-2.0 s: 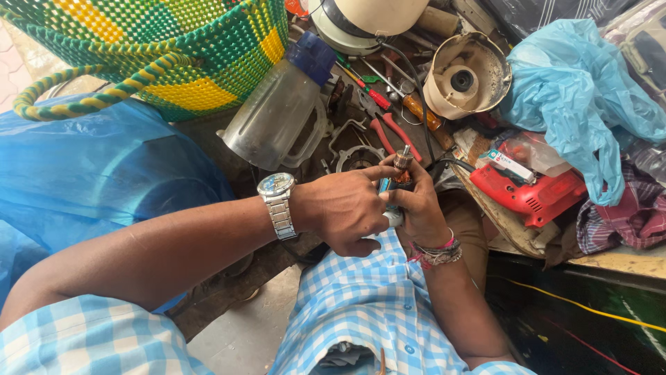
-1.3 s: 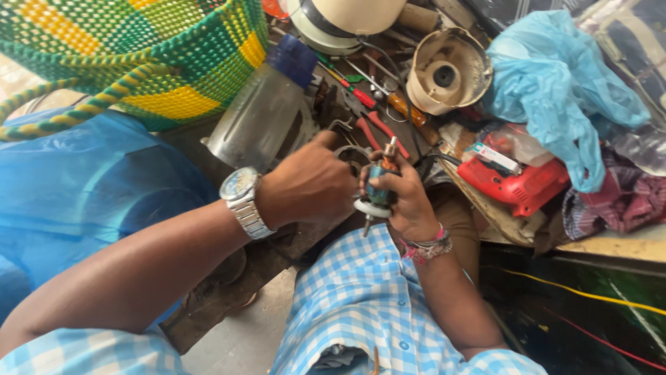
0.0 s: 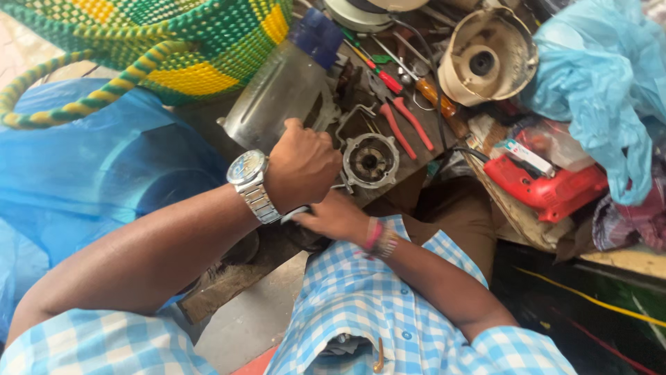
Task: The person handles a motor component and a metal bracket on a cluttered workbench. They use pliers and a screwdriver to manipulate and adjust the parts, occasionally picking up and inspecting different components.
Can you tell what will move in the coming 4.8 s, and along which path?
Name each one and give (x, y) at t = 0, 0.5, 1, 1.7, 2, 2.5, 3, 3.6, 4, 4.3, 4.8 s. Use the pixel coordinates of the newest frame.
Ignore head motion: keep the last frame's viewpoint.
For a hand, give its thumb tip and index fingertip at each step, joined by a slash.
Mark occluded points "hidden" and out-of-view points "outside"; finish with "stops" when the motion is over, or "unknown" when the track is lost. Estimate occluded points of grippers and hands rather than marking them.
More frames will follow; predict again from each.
dark blue plastic bag: (104, 172) (104, 172) (104, 172) (53, 231) (18, 232) (8, 237) (140, 199) (136, 193) (133, 199) stops
left hand: (322, 175)/(314, 169) (317, 165)/(308, 146) (101, 247)/(42, 246) (186, 203)/(181, 141) (183, 205)/(227, 124) (224, 189)/(247, 169) (162, 186)/(153, 190) (84, 162)/(84, 159) (75, 162)/(80, 155) (90, 182)/(72, 167) (100, 180)/(90, 180)
right hand: (296, 219)/(294, 198) (436, 177)/(440, 168) (412, 190)/(414, 181) (394, 207)/(394, 198) (341, 209)/(336, 202) (259, 224)/(241, 225) (267, 228)/(254, 228) (269, 244)/(254, 238) stops

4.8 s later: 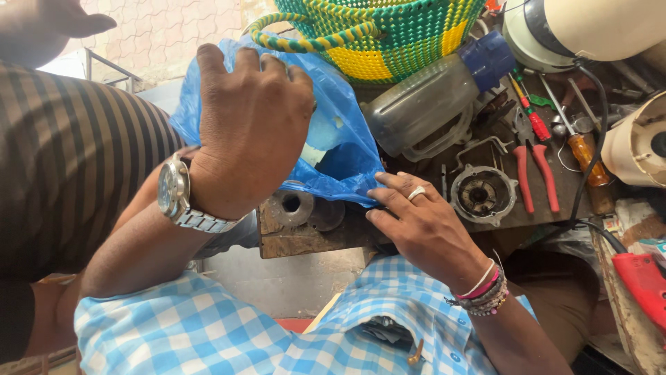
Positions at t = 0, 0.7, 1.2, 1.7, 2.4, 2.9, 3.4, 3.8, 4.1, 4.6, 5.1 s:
dark blue plastic bag: (317, 130) (299, 124) (276, 111) (253, 109) (274, 110) (261, 118) (262, 109) (257, 109) (274, 96) (300, 128) (295, 131)
motor assembly with cream plastic base: (317, 146) (317, 146) hidden hidden (252, 123) (240, 127) (266, 132) (268, 125) (267, 102) (296, 81) (319, 113)
left hand: (288, 95)/(279, 91) (291, 129)/(280, 130) (260, 92)/(258, 91) (248, 87)/(246, 81) (255, 96)/(258, 84) (248, 95)/(246, 85) (265, 108)/(277, 87) (269, 89)/(272, 79) (242, 112)/(251, 76) (272, 108)/(281, 62) (282, 145)/(321, 90)
right hand: (383, 221)/(374, 212) (410, 219)/(399, 209) (408, 224)/(401, 214) (412, 228)/(403, 215) (298, 196)/(282, 177) (300, 139)/(268, 126) (341, 133)/(342, 138) (346, 132)/(348, 135) (370, 125)/(363, 123) (348, 122)/(352, 86) (339, 152)/(348, 141)

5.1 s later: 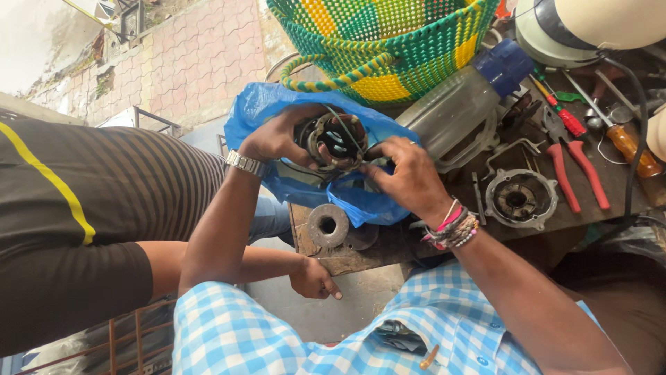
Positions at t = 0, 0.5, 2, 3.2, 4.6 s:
left hand: (312, 171)/(342, 118) (313, 166)/(343, 114) (312, 157)/(333, 118) (316, 167)/(336, 116) (317, 154)/(323, 99)
right hand: (364, 170)/(371, 159) (364, 163)/(374, 156) (366, 168)/(338, 149) (362, 163)/(362, 147) (367, 181)/(360, 149)

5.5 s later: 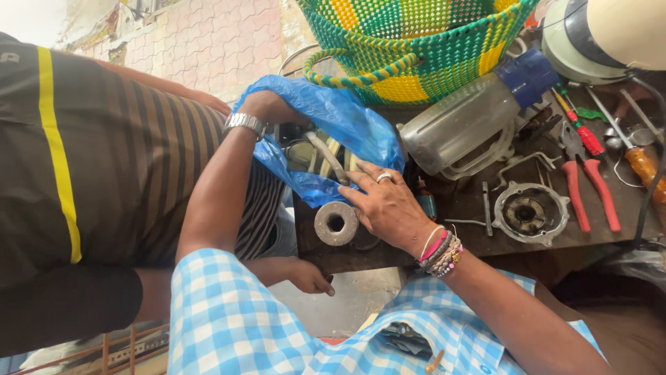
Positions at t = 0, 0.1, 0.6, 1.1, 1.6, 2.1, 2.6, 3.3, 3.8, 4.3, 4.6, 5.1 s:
dark blue plastic bag: (323, 135) (323, 135) (323, 135) (323, 135) (323, 135) (298, 147) (301, 137) (291, 102) (313, 112) stops
motor assembly with cream plastic base: (312, 151) (314, 151) (309, 158) (308, 154) (293, 139) (294, 152) (315, 145) (295, 119) (320, 108) stops
round metal motor bracket: (530, 213) (530, 213) (530, 213) (530, 213) (530, 213) (530, 213) (530, 213) (530, 213) (530, 213) (530, 213) (510, 197) (498, 203)
left hand: (309, 124)/(308, 109) (310, 125)/(306, 115) (306, 125)/(313, 106) (313, 119)/(317, 101) (292, 116)/(287, 109) (231, 162)/(227, 162) (272, 132)/(287, 126) (243, 66)/(225, 47) (375, 58)/outside (406, 222)/(398, 215) (463, 175)/(457, 155) (471, 148)/(460, 149)
right hand: (355, 208)/(342, 189) (355, 208)/(342, 187) (386, 166)/(385, 138) (472, 194)/(475, 174) (362, 168)/(339, 152) (376, 169)/(378, 167) (345, 185)/(333, 177) (462, 218)/(471, 191) (517, 246)/(530, 225) (543, 262)/(555, 246) (531, 222)/(541, 217) (511, 211)/(524, 195)

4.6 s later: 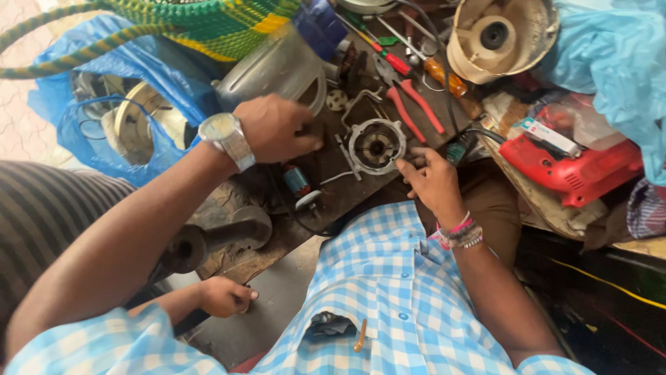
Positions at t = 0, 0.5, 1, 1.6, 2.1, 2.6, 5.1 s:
round metal motor bracket: (376, 146) (367, 156) hidden hidden hidden hidden (222, 201)
left hand: (316, 145)/(306, 128) (302, 118)/(295, 123) (315, 103)/(308, 109) (305, 37)/(324, 46) (316, 42)/(333, 61) (478, 181)/(540, 170) (276, 89)/(279, 68)
right hand: (399, 162)/(407, 153) (381, 159)/(387, 140) (286, 197)/(286, 172) (300, 193)/(302, 164) (435, 179)/(440, 161) outside unknown

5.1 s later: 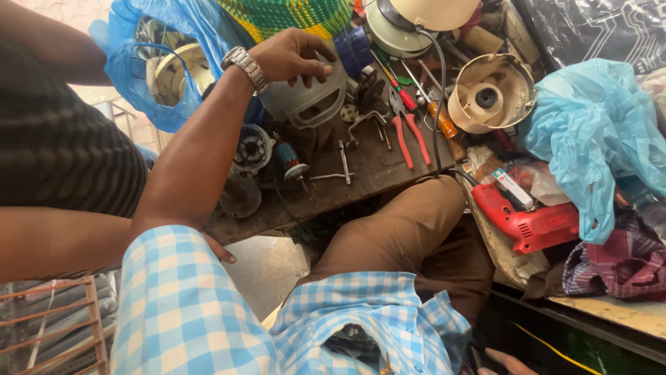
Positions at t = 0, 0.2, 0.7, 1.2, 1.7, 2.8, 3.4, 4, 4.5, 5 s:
clear blender jar with blue base: (310, 85) (310, 85) (310, 85) (310, 85) (299, 81) outside (91, 38) (151, 22) stops
left hand: (328, 69)/(333, 56) (328, 56)/(332, 47) (336, 38)/(337, 38) (334, 91)/(336, 53) (349, 61)/(371, 22) (56, 42)/outside unknown

